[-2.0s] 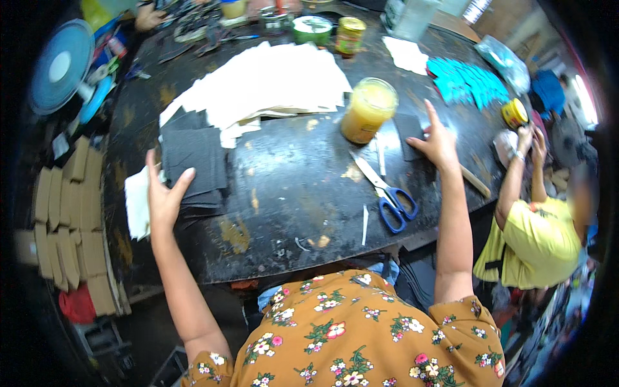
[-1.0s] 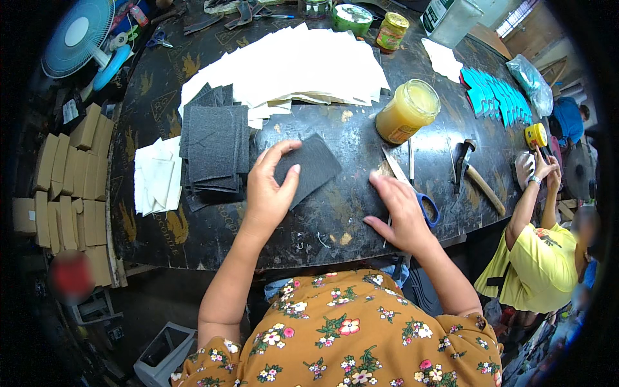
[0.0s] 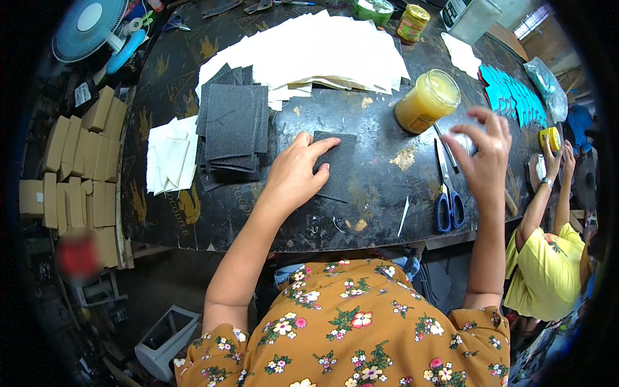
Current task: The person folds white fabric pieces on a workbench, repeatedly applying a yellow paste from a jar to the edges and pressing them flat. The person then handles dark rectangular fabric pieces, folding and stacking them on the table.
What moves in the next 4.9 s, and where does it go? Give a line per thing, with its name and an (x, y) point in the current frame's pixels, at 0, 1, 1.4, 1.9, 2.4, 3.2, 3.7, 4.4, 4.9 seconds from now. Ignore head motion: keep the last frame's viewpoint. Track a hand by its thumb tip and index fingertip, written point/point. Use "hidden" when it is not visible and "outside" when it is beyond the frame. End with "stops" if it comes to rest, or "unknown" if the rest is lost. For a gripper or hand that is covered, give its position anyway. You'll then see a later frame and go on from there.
dark rectangular fabric piece: (334, 166) (336, 162) (361, 103) (374, 105) stops
dark rectangular fabric piece: (232, 120) (232, 120) (232, 120) (222, 120) (373, 204) (389, 232) (362, 191) (333, 184) (345, 117)
left hand: (324, 166)/(332, 143) (331, 154)/(334, 131) (355, 111)/(351, 77) (210, 115)/(197, 103) (354, 196)/(347, 141) (365, 226)/(369, 214) (353, 166)/(360, 130) (337, 163)/(338, 147) (335, 104)/(337, 89)
right hand: (445, 137)/(457, 128) (374, 205)/(357, 195) (427, 181)/(421, 161) (440, 129)/(453, 96) (381, 194)/(372, 128) (449, 102)/(463, 88) (372, 195)/(386, 135) (367, 184)/(350, 172) (393, 188)/(384, 172)

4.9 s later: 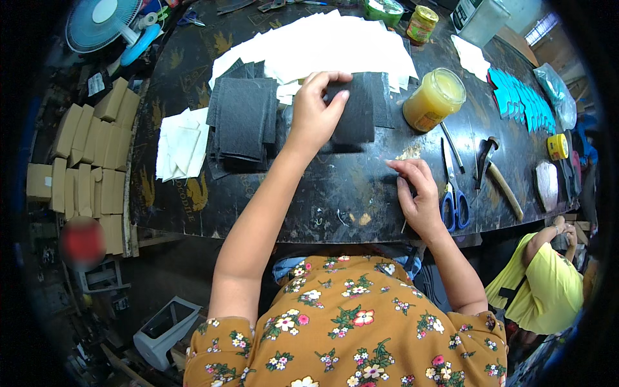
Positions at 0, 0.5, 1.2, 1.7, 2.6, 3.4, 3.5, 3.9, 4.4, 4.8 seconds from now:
dark rectangular fabric piece: (351, 109) (366, 98) stops
dark rectangular fabric piece: (242, 118) (242, 118) (283, 134) (336, 172) (342, 98) stops
dark rectangular fabric piece: hidden hidden hidden (254, 107) (254, 107) (253, 103) (252, 106) (257, 110) (370, 176) (355, 168)
left hand: (344, 99)/(346, 85) (272, 104)/(251, 74) (288, 126)/(290, 111) (338, 157)/(339, 144) (336, 81)/(342, 74) (242, 93)/(238, 70) (238, 90)/(232, 76) (242, 102)/(237, 84) (360, 182)/(361, 166) (348, 172)/(351, 154)
right hand: (399, 185)/(390, 168) (405, 179)/(404, 151) (455, 96)/(473, 87) (380, 162)/(365, 150) (391, 184)/(384, 162) (439, 117)/(457, 90) (436, 112)/(452, 85) (461, 115)/(479, 103) (384, 166)/(392, 116) (395, 170)/(383, 155)

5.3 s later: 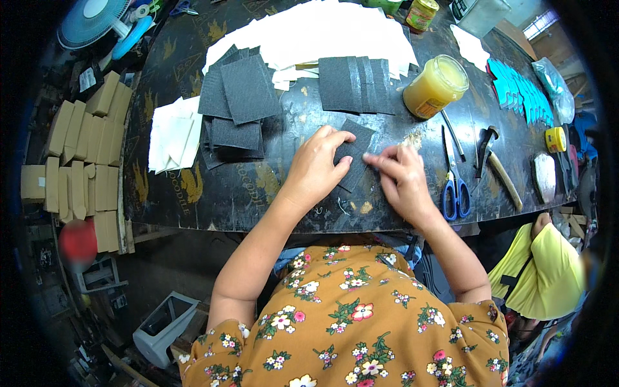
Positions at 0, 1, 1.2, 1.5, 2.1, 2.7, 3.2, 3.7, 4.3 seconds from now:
dark rectangular fabric piece: (351, 155) (330, 77) (325, 83) (336, 83) stops
dark rectangular fabric piece: (250, 89) (250, 89) (250, 89) (250, 89) (290, 107) (353, 159) (347, 143) (310, 87) (308, 86)
left hand: (348, 159)/(350, 139) (325, 93)/(320, 71) (327, 98)/(316, 68) (268, 91)/(240, 49) (274, 109)/(265, 71) (345, 164)/(346, 139) (334, 145)/(338, 122) (305, 93)/(301, 64) (113, 68)/(98, 49)
right hand: (384, 173)/(369, 160) (388, 188)/(377, 168) (386, 189)/(377, 167) (433, 137)/(447, 107) (467, 94)/(485, 81) (389, 148)/(373, 131) (390, 200)/(374, 189) (387, 190)/(381, 166) (385, 189)/(380, 162)

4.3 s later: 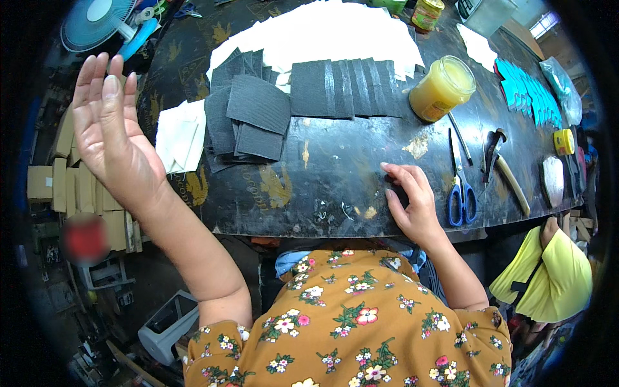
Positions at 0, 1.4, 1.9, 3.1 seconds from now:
dark rectangular fabric piece: (259, 104) (243, 92) (350, 165) (351, 134)
left hand: (113, 78)/(98, 59) (229, 98)/(229, 86) (357, 141)/(368, 115) (340, 141)/(338, 126)
right hand: (390, 193)/(385, 166) (462, 87)/(478, 76) (418, 169)/(407, 154) (395, 186)/(384, 168)

